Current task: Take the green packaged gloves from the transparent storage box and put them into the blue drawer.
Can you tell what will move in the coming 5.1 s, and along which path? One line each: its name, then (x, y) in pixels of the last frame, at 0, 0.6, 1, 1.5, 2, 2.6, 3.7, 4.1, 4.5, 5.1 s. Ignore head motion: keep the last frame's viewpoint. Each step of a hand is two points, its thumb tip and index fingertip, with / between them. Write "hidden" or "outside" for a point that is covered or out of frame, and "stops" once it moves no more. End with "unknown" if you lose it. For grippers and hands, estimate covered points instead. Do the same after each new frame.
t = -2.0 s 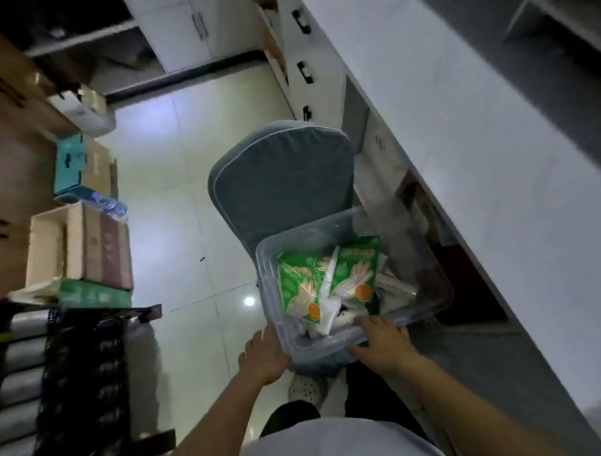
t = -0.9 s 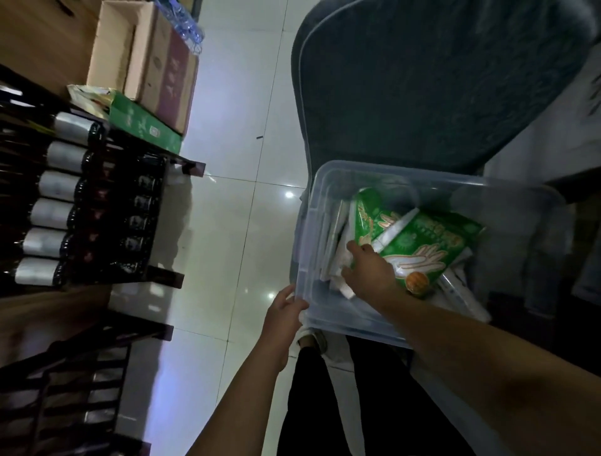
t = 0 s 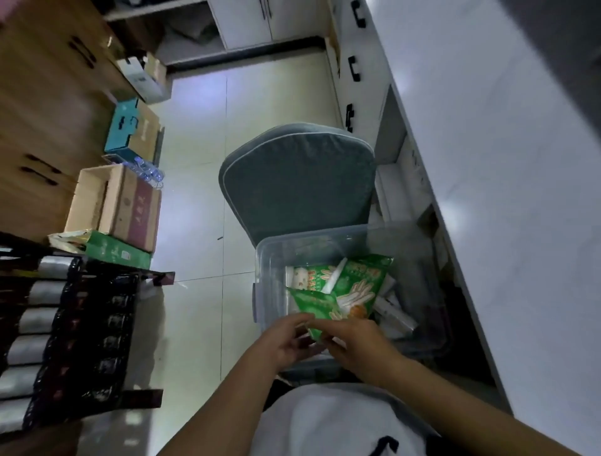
green disposable glove packet: (317, 307) (310, 303) (278, 303) (275, 321) (268, 325) (275, 284) hidden hidden hidden hidden
green disposable glove packet: (361, 285) (361, 285) (361, 285) (353, 284) (348, 279) (316, 233) (287, 336) outside outside hidden
left hand: (317, 322)/(318, 324) (272, 317)/(280, 289) (240, 302)/(243, 283) (250, 313)/(250, 298) (245, 319)/(246, 302) (215, 297)/(224, 276) (247, 321)/(275, 301) (470, 455)/(480, 363) outside outside
right hand: (325, 338)/(304, 318) (319, 308)/(318, 294) (316, 287)/(314, 286) (342, 298)/(370, 299) (356, 281)/(358, 277) (316, 251)/(331, 206) (311, 403)/(321, 351) outside outside unknown

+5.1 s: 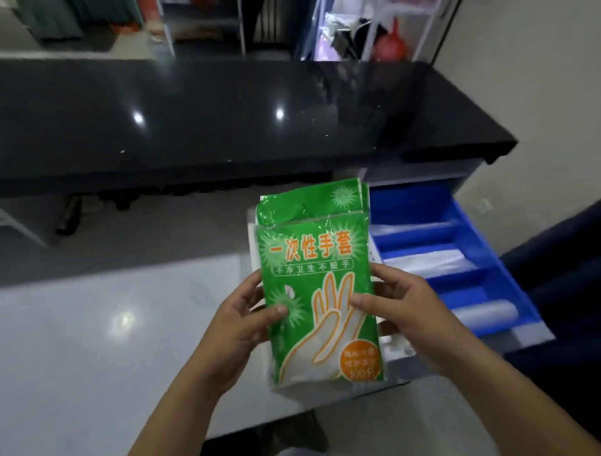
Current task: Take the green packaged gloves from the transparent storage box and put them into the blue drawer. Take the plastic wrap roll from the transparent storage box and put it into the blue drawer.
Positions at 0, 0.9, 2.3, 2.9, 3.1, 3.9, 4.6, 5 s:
green disposable glove packet: (320, 285) (477, 186) (429, 195) (428, 199) (446, 199) hidden hidden hidden
left hand: (287, 311)/(284, 267) (417, 256)/(382, 225) (386, 276)/(370, 251) (391, 277)/(371, 254) (402, 274)/(382, 250) outside outside outside
right hand: (349, 298)/(346, 266) (499, 191)/(489, 166) (411, 220)/(405, 191) (413, 226)/(402, 202) (430, 248)/(414, 223) outside outside outside

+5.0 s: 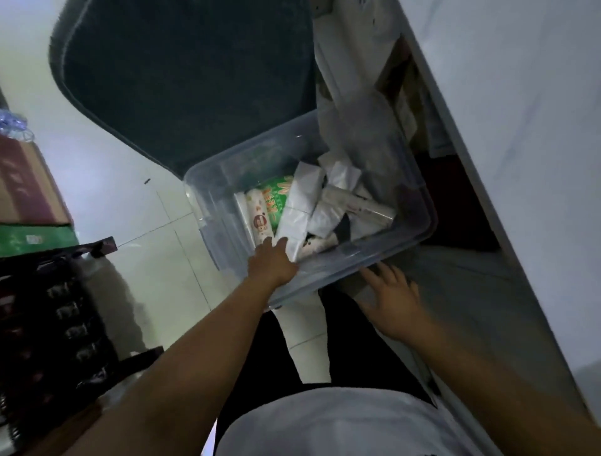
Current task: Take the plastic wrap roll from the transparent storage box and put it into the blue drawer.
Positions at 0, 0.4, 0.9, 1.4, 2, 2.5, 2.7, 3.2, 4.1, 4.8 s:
plastic wrap roll: (260, 222) (258, 211) (281, 210) (311, 231) (270, 259) (258, 267) (250, 256) (218, 271) outside outside
plastic wrap roll: (358, 205) (358, 205) (358, 205) (358, 205) (358, 205) (353, 199) (348, 195) (290, 237) outside outside
left hand: (297, 262)/(282, 235) (277, 233)/(251, 218) (290, 229)/(276, 205) (323, 245)/(296, 197) (266, 250)/(258, 241) (252, 257)/(246, 248) (241, 245)/(237, 237) (204, 265)/(202, 242) outside outside
right hand: (357, 300)/(360, 264) (357, 298)/(371, 260) (347, 281)/(359, 253) (323, 232)/(324, 202) (315, 235)/(320, 204) (342, 204)/(328, 190) (336, 203)/(324, 188) (284, 245)/(284, 180) outside unknown

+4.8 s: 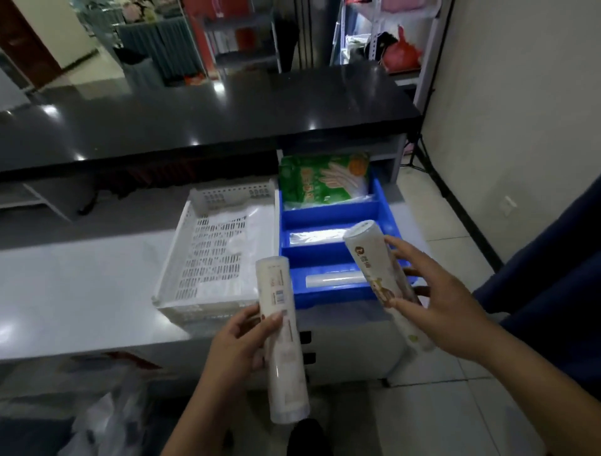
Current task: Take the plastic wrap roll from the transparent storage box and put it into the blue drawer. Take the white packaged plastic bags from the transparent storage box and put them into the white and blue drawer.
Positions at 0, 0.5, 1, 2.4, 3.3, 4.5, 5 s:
plastic wrap roll: (283, 339) (262, 238) (262, 227) (356, 258) stops
plastic wrap roll: (389, 286) (354, 255) (354, 267) (368, 254) stops
left hand: (280, 326)/(278, 309) (258, 220)/(262, 218) (255, 207)/(263, 207) (372, 261)/(368, 251) (361, 281)/(338, 235) outside outside
right hand: (386, 301)/(389, 240) (355, 263)/(320, 242) (361, 263)/(347, 239) (396, 281)/(409, 248) (378, 272)/(368, 238) outside outside/(33, 452)

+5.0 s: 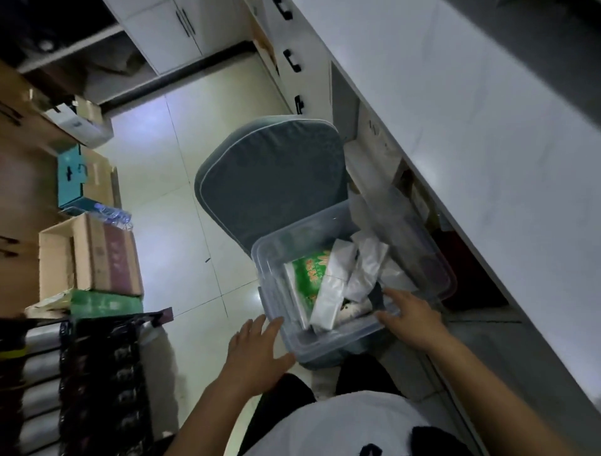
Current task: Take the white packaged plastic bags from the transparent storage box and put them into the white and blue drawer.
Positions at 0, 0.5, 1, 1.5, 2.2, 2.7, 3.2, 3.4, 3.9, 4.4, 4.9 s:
long banded bundle of white plastic bags: (333, 283) (333, 283) (335, 279) (329, 274) (322, 240) (347, 329) outside outside outside outside outside
left hand: (296, 352)/(279, 313) (318, 304)/(313, 285) (334, 286)/(323, 280) (324, 278)/(322, 269) (312, 258)/(308, 240) (325, 386)/(327, 309) outside outside outside outside outside
right hand: (374, 313)/(382, 291) (376, 328)/(385, 312) (376, 320)/(390, 296) (377, 318)/(389, 296) (357, 240)/(349, 221) (368, 362)/(368, 320) outside outside outside outside outside

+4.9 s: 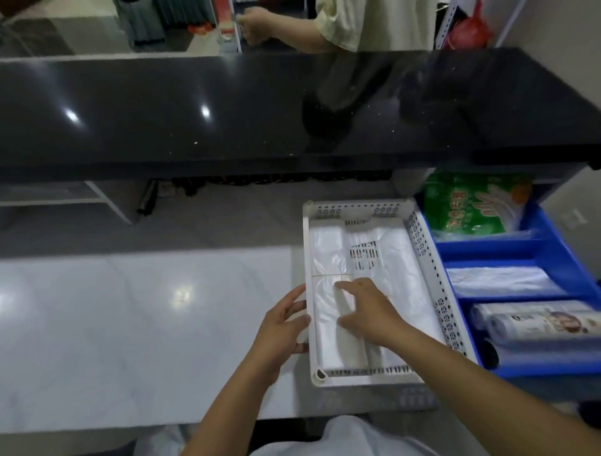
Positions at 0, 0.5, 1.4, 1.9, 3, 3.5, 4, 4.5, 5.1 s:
long banded bundle of white plastic bags: (334, 287) (335, 289) (329, 307) hidden hidden hidden hidden hidden hidden
left hand: (308, 315)/(311, 285) (306, 314)/(308, 287) outside outside outside outside outside outside outside
right hand: (337, 317)/(334, 280) (329, 331)/(327, 289) outside outside outside outside outside outside outside

